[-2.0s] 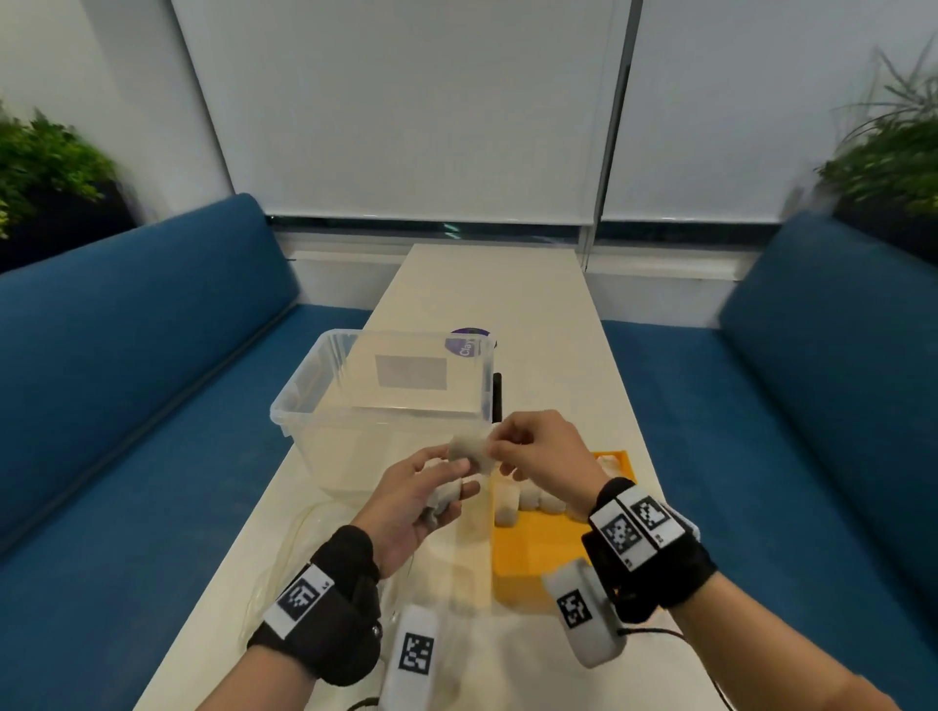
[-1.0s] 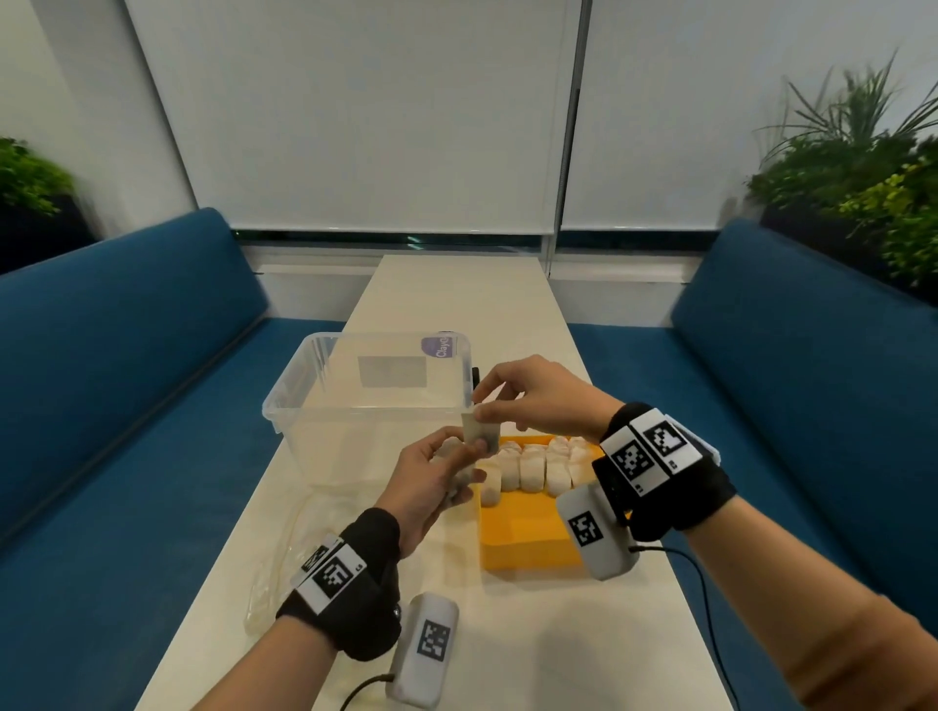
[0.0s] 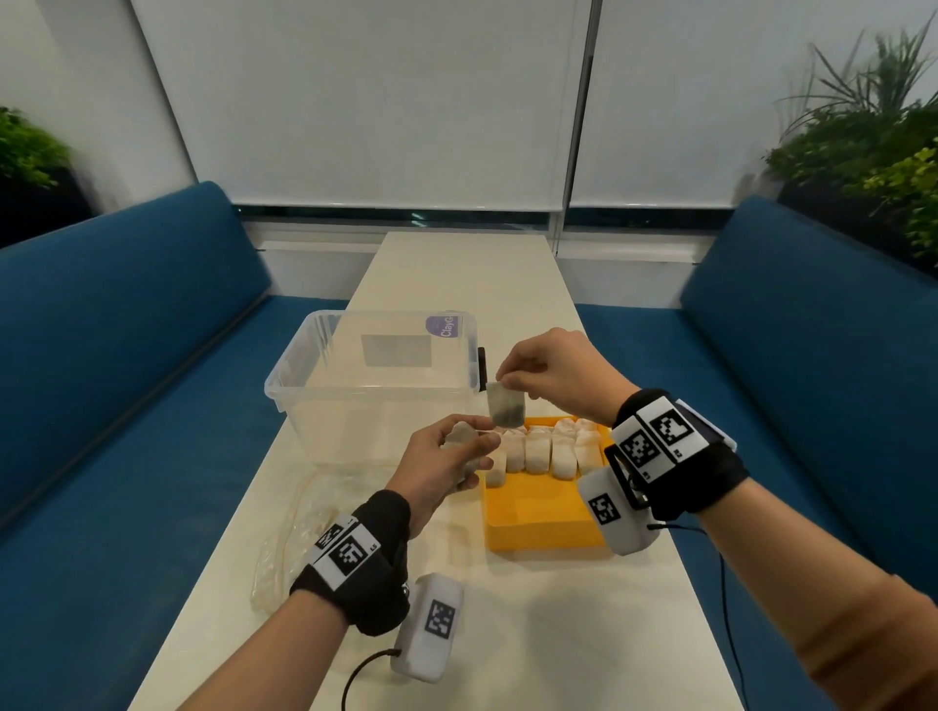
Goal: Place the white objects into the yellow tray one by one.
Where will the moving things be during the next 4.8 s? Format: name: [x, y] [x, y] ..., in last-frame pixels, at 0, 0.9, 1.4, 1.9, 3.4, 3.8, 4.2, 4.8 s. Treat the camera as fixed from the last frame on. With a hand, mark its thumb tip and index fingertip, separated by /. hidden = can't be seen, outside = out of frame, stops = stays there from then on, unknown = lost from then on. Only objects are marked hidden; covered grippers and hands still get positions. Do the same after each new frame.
small white pouch: [506, 405] [515, 462] stops
small white pouch: hidden hidden [447, 443] [491, 435] [540, 467] stops
small white pouch: hidden hidden [436, 457] [463, 471] [434, 475] [448, 469] [478, 448] [535, 410]
left hand: [498, 431]/[494, 421] [437, 432]/[441, 430] [435, 398]/[467, 415] [495, 414]/[511, 423] [457, 435]/[466, 429] [454, 413]/[475, 428] [470, 394]/[505, 413] [520, 422]/[519, 406]
right hand: [504, 374]/[496, 372] [525, 437]/[522, 438] [474, 413]/[467, 413] [496, 404]/[498, 408] [549, 435]/[544, 437] [549, 417]/[540, 419] [479, 442]/[470, 429] [555, 421]/[540, 428]

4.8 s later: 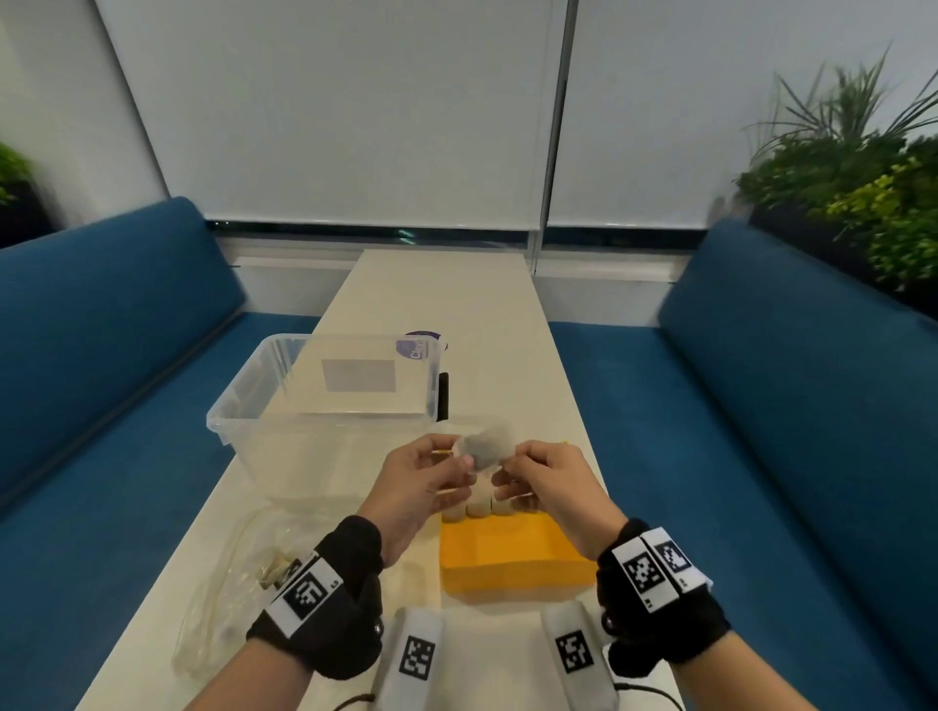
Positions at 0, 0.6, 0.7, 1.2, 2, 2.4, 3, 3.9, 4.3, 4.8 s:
small white pouch: [485, 447] [503, 437] [510, 423] [513, 424] [535, 505] stops
clear plastic bag: [256, 575] [256, 575] [256, 575] [256, 575] [256, 575] [256, 575] [283, 605] [270, 631] [297, 602] [290, 612]
left hand: [470, 460]/[471, 441] [515, 397]/[518, 390] [516, 404]/[513, 377] [502, 443]/[501, 430] [427, 495]/[435, 489] [410, 499]/[419, 490] [268, 588]/[276, 581] [249, 570]/[257, 570] [329, 571]/[310, 542] [303, 562]/[300, 558]
right hand: [508, 458]/[493, 465] [511, 430]/[499, 435] [516, 418]/[505, 421] [523, 394]/[517, 393] [535, 470]/[531, 474] [533, 457]/[533, 464] [352, 554]/[348, 551] [296, 669]/[320, 583] [311, 670]/[346, 556] [316, 669]/[347, 554]

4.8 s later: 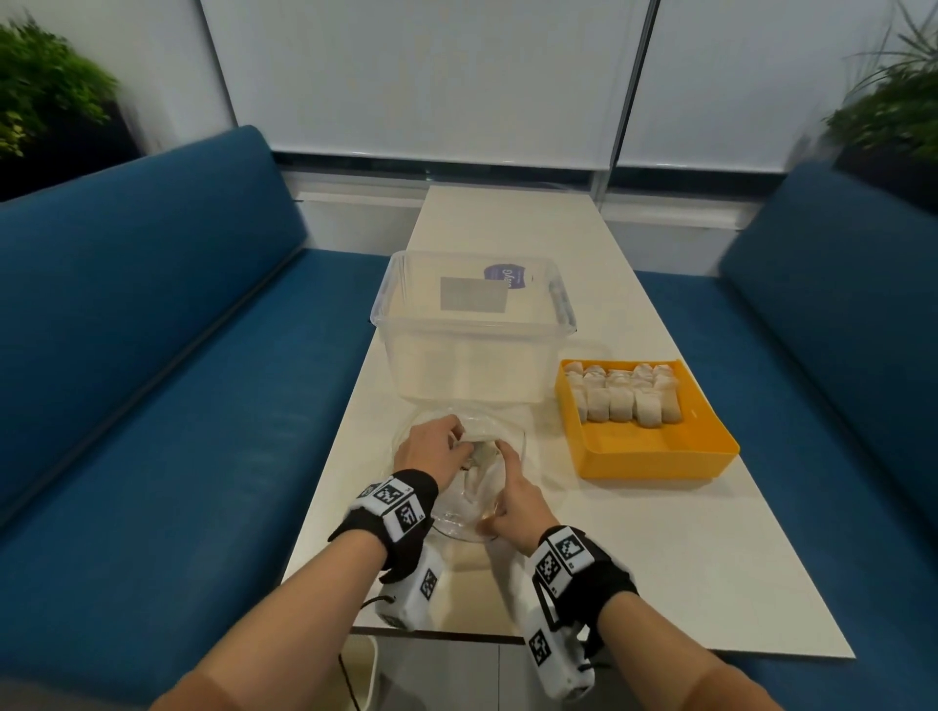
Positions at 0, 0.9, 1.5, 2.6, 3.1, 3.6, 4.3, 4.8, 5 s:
small white pouch: hidden [461, 414] [481, 366] [603, 343] [680, 357] [682, 410] [702, 405] stops
small white pouch: hidden hidden hidden [563, 353] [608, 355] [606, 373] [641, 369] [648, 330] [639, 323]
small white pouch: hidden hidden hidden [561, 385] [606, 386] [600, 407] [600, 377] [583, 355] [599, 351]
clear plastic bag: [469, 476] [432, 438] stops
left hand: [469, 440]/[463, 439] [457, 387]/[466, 397] [477, 384]/[476, 382] [587, 364]/[583, 363] [629, 362]/[624, 355] [620, 378]/[615, 375] [617, 375]/[623, 360] [609, 343]/[605, 335] [636, 350]/[634, 347]
right hand: [484, 526]/[498, 440] [466, 386]/[470, 371] [482, 385]/[490, 382] [610, 316]/[601, 313] [691, 331]/[683, 335] [686, 374]/[677, 382] [648, 353]/[638, 362] [650, 350]/[643, 348] [645, 341]/[639, 346]

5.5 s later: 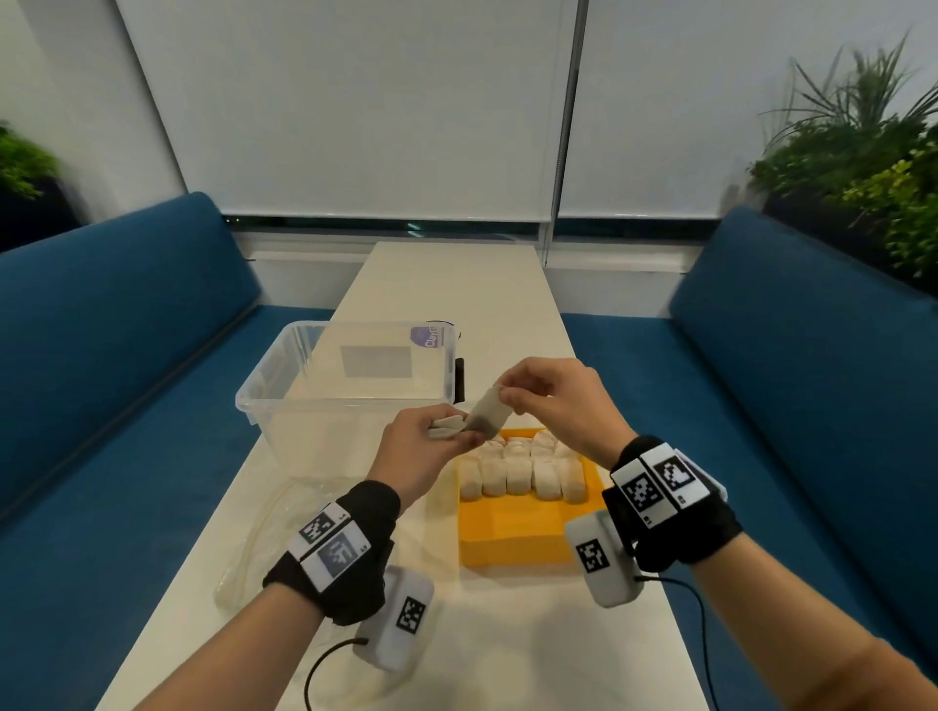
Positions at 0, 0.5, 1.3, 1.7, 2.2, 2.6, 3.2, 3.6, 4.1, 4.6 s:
small white pouch: [488, 412] [537, 432] [520, 476] [519, 476] [519, 476] [519, 476] [519, 476] hidden hidden hidden
small white pouch: [446, 430] [453, 451] [422, 476] [447, 444] [473, 422] [469, 416] [487, 426] [507, 509] [497, 481] hidden
clear plastic bag: [278, 535] [278, 535] [278, 535] [278, 535] [278, 535] [278, 535] [278, 535] [278, 535] [278, 535] [299, 543]
left hand: [484, 431]/[479, 424] [471, 464]/[470, 455] [444, 469]/[443, 461] [463, 465]/[466, 441] [461, 441]/[463, 424] [475, 438]/[469, 407] [457, 439]/[450, 424] [373, 472]/[380, 461] [332, 491]/[343, 479] [294, 548]/[295, 534]
right hand: [501, 388]/[497, 382] [543, 411]/[531, 415] [518, 432]/[515, 434] [441, 433]/[452, 430] [487, 397]/[482, 395] [475, 391]/[469, 388] [496, 402]/[488, 402] [501, 489]/[499, 491] [499, 449]/[496, 456] [405, 475]/[400, 481]

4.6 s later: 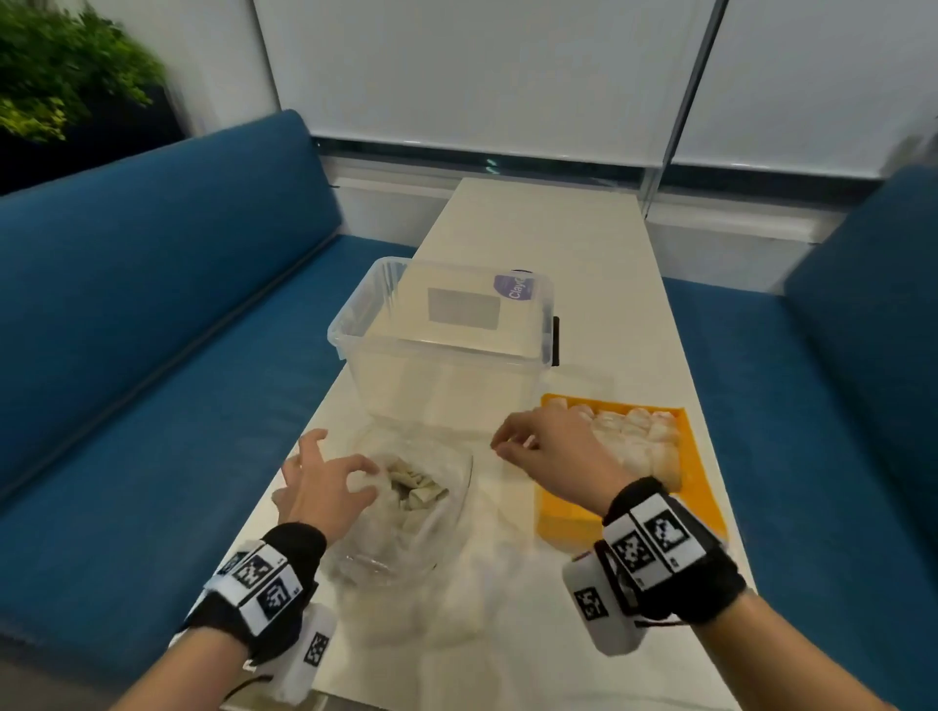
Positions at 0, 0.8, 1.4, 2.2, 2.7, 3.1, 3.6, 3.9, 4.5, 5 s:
small white pouch: hidden hidden hidden hidden [382, 470] [387, 477] [376, 474] [382, 449] [412, 424] [523, 408]
small white pouch: hidden hidden hidden [335, 455] [345, 454] hidden hidden hidden [380, 451] [451, 433]
small white pouch: hidden hidden hidden [338, 434] [346, 429] [352, 455] [355, 436] [358, 424] [376, 416] [449, 406]
clear plastic bag: [402, 506] [381, 530] [408, 523] [404, 512] [420, 520] stops
left hand: [374, 489]/[376, 475] [370, 474]/[364, 482] [393, 493]/[393, 480] [356, 455]/[355, 457] [364, 446]/[379, 443] [363, 466]/[377, 471] [372, 437]/[389, 466] [380, 453]/[393, 435] [390, 428]/[409, 418] [475, 425]/[479, 410]
right hand: [499, 440]/[491, 445] [428, 541]/[428, 489] [433, 539]/[437, 489] [424, 539]/[423, 477] [379, 464]/[386, 455] [402, 475]/[408, 455] [402, 478]/[376, 450] [418, 469]/[398, 431] [436, 412]/[433, 406] [530, 394]/[525, 388]

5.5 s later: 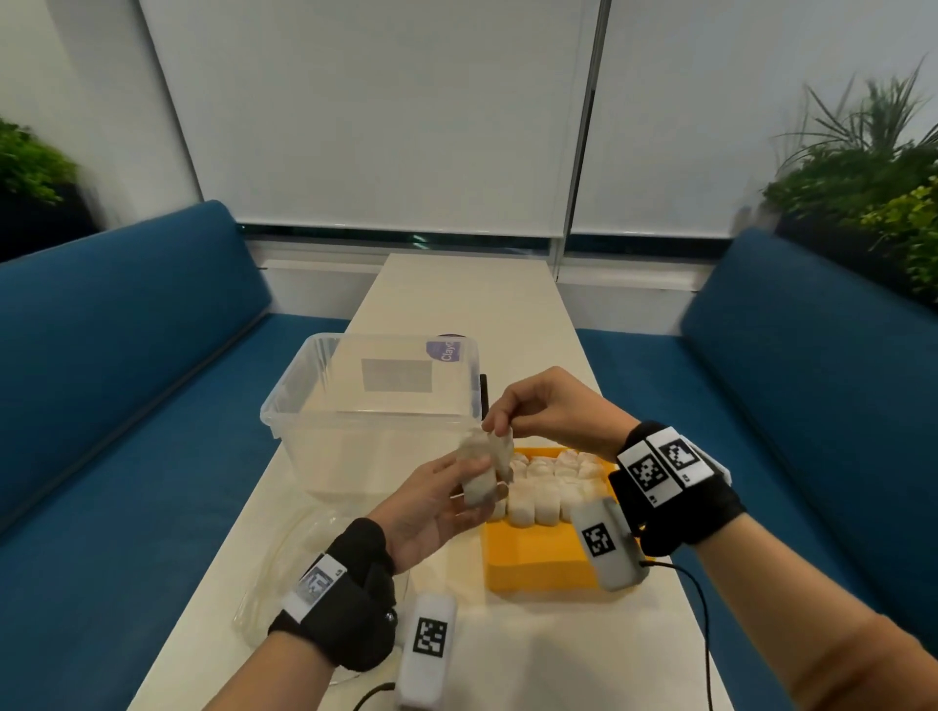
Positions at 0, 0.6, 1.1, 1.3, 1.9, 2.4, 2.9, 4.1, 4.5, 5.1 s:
small white pouch: [495, 450] [507, 442] [502, 448] [516, 463] [498, 502] [496, 506] [496, 506] hidden hidden hidden
small white pouch: [478, 482] [462, 471] [441, 466] [425, 481] [379, 508] [432, 484] [479, 453] [498, 512] [496, 509] [502, 519]
small white pouch: [472, 452] [457, 443] [439, 449] [420, 461] [373, 486] [419, 472] [447, 460] [410, 486] [410, 504] [476, 480]
left hand: [488, 452]/[501, 453] [493, 463]/[493, 449] [477, 472]/[470, 454] [454, 476]/[452, 465] [407, 493]/[407, 485] [446, 513]/[449, 479] [477, 480]/[479, 465] [436, 499]/[440, 491] [417, 546]/[438, 504] [466, 475]/[487, 474]
right hand: [505, 426]/[495, 433] [512, 403]/[501, 408] [506, 423]/[498, 419] [520, 441]/[506, 446] [496, 483]/[488, 483] [454, 448]/[450, 446] [495, 427]/[495, 425] [499, 487]/[495, 488] [501, 476]/[494, 473] [465, 442]/[475, 465]

